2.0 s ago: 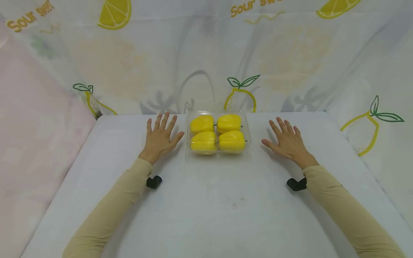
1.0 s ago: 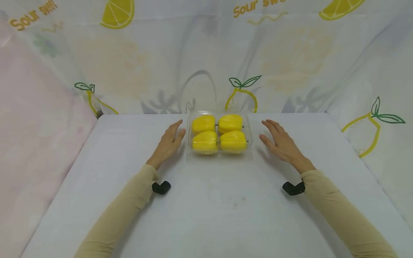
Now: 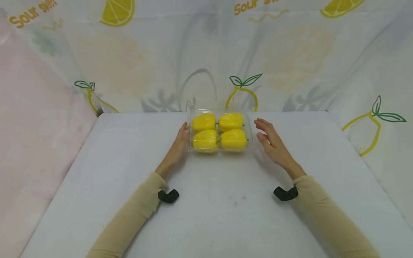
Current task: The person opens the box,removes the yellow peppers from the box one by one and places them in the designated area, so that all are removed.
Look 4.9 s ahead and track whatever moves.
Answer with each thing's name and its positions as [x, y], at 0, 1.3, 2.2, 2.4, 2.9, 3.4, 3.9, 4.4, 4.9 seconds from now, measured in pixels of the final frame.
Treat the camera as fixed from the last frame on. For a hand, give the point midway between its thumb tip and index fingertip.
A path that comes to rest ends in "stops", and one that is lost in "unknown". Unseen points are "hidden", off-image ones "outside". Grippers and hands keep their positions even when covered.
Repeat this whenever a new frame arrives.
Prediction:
left hand: [183, 126] [190, 138] stops
right hand: [253, 128] [235, 142] [236, 142] [235, 143] [235, 142] [235, 142] [238, 140] stops

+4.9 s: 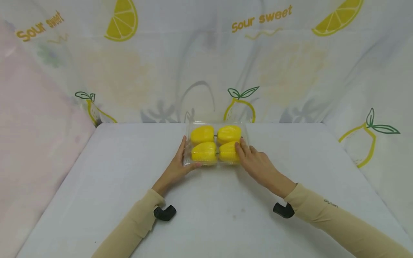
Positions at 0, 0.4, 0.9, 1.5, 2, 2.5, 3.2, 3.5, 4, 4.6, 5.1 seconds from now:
clear plastic clamshell box lid: [217, 141] [217, 141] [217, 140] [216, 141] [217, 141] [217, 140] [218, 136] [218, 132] [219, 124] [221, 114] [220, 108]
right hand: [238, 151] [238, 151] [238, 151] [238, 151] [238, 151] [239, 152] [242, 146] [243, 139] [250, 129] [250, 118] [249, 111]

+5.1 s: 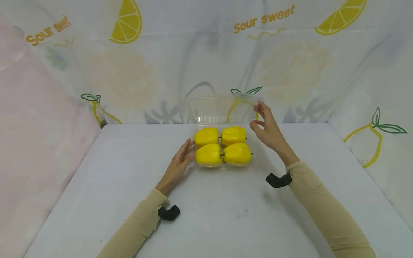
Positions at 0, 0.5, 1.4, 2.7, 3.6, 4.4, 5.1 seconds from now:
clear plastic clamshell box lid: [223, 108] [223, 103] [221, 100] stops
right hand: [252, 111] [250, 106] [246, 112] [250, 118] [245, 127] unknown

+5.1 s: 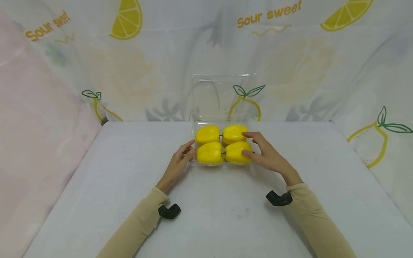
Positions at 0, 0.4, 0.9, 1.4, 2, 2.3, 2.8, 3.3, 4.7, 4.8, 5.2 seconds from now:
right hand: [239, 144] [240, 149] [239, 152] [239, 152] [238, 151] [236, 151] [236, 150] [236, 149] [239, 148] stops

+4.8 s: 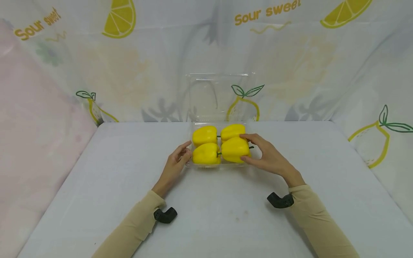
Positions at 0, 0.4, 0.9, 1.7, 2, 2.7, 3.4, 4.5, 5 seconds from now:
yellow bell pepper: [236, 150] [237, 149] [239, 147] [245, 142] [247, 141] [252, 138] [256, 135] [261, 132] [264, 131]
right hand: [238, 149] [240, 147] [242, 145] [249, 139] [250, 138] [255, 133] [261, 130] [266, 128] [270, 126]

